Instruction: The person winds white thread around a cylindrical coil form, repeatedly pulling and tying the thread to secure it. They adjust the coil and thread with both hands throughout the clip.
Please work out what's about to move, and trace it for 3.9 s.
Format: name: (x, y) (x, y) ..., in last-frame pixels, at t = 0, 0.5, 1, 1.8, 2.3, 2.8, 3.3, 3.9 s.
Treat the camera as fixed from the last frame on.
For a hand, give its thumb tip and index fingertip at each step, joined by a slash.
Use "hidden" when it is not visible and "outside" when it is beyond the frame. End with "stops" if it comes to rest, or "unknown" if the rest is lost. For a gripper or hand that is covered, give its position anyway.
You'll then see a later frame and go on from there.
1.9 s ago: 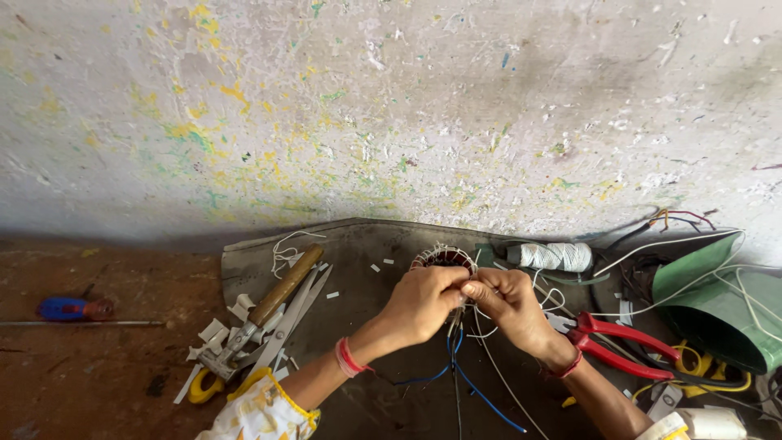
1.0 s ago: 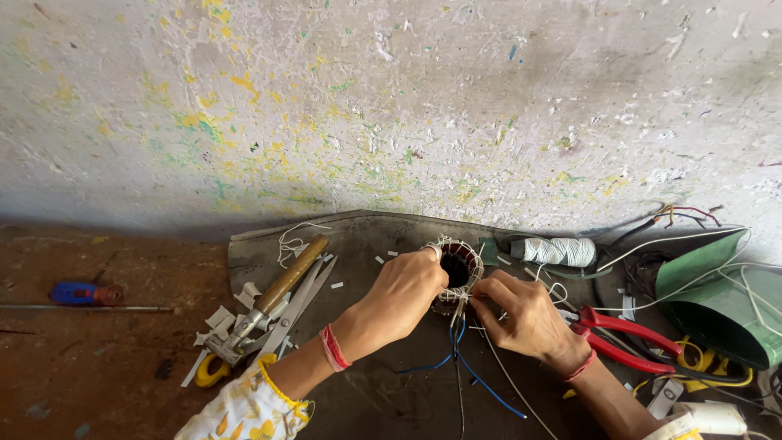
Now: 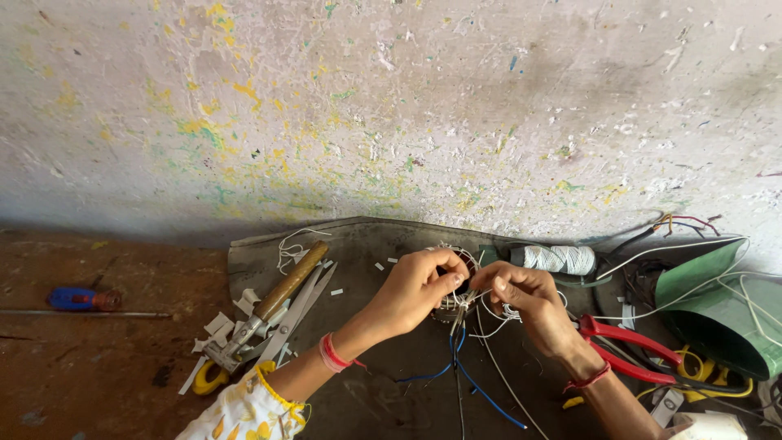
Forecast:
left hand: (462, 282)/(462, 281) (448, 298)/(437, 298) (465, 284)/(455, 296) (456, 265)/(454, 279) (467, 272)/(467, 277) (471, 281)/(467, 278) (459, 288)/(443, 268) (464, 290)/(450, 275)
right hand: (498, 281)/(493, 300) (512, 267)/(506, 295) (502, 267)/(505, 293) (490, 283)/(495, 310) (468, 286)/(480, 284) (471, 295)/(465, 289) (488, 304)/(471, 292) (478, 311)/(470, 297)

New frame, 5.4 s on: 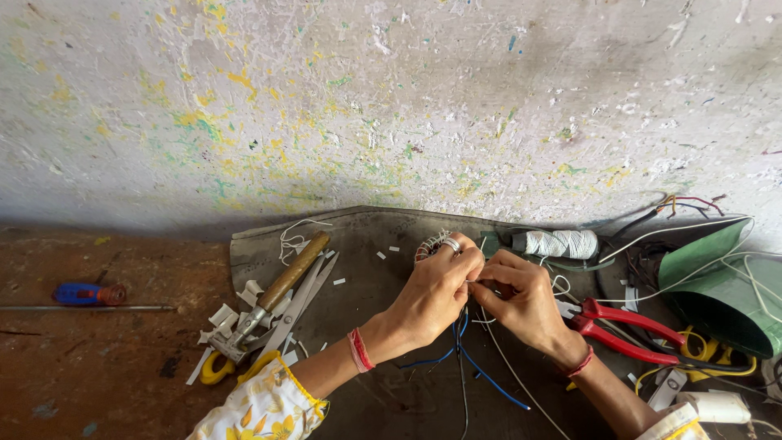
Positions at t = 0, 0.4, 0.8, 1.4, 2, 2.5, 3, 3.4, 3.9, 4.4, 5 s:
length of white thread: (473, 285) (470, 283) (470, 282) (488, 282) (486, 282) (485, 285) (477, 292) (474, 292) (485, 305) (478, 304) (476, 303)
left hand: (458, 278)/(470, 273) (460, 272)/(470, 250) (464, 281)/(471, 256) (436, 276)/(444, 265) (449, 284)/(443, 287) (458, 277)/(456, 286) (455, 269)/(453, 276) (460, 276)/(457, 281) (511, 339)/(510, 323) (508, 366)/(500, 353) (502, 378)/(489, 370)
right hand: (474, 289)/(474, 278) (476, 288)/(476, 280) (475, 286)/(474, 275) (502, 279)/(502, 273) (504, 285)/(504, 279) (507, 266)/(502, 283) (503, 258)/(502, 277) (486, 266)/(489, 283) (494, 260)/(494, 279) stops

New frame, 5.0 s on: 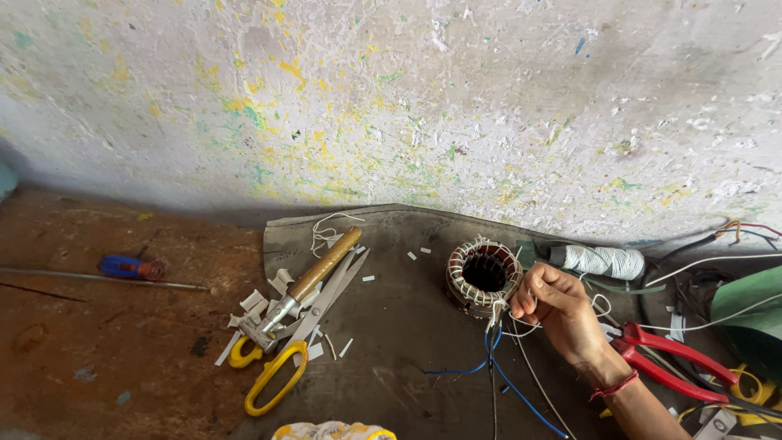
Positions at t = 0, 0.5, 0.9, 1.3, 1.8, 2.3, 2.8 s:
length of white thread: (512, 317) (516, 316) (526, 288) (532, 282) (516, 308) (525, 318) (525, 318)
left hand: (552, 403)/(536, 392) (592, 392)/(565, 383) (525, 284)/(503, 272) (516, 304)/(486, 291) (480, 321)/(481, 293) (456, 286)/(483, 281) (455, 290)/(479, 283)
right hand: (536, 273)/(535, 295) (540, 272)/(537, 294) (554, 266)/(543, 281) (543, 272)/(544, 274) (512, 313)/(506, 268) (508, 315)/(500, 280) (502, 314)/(499, 276)

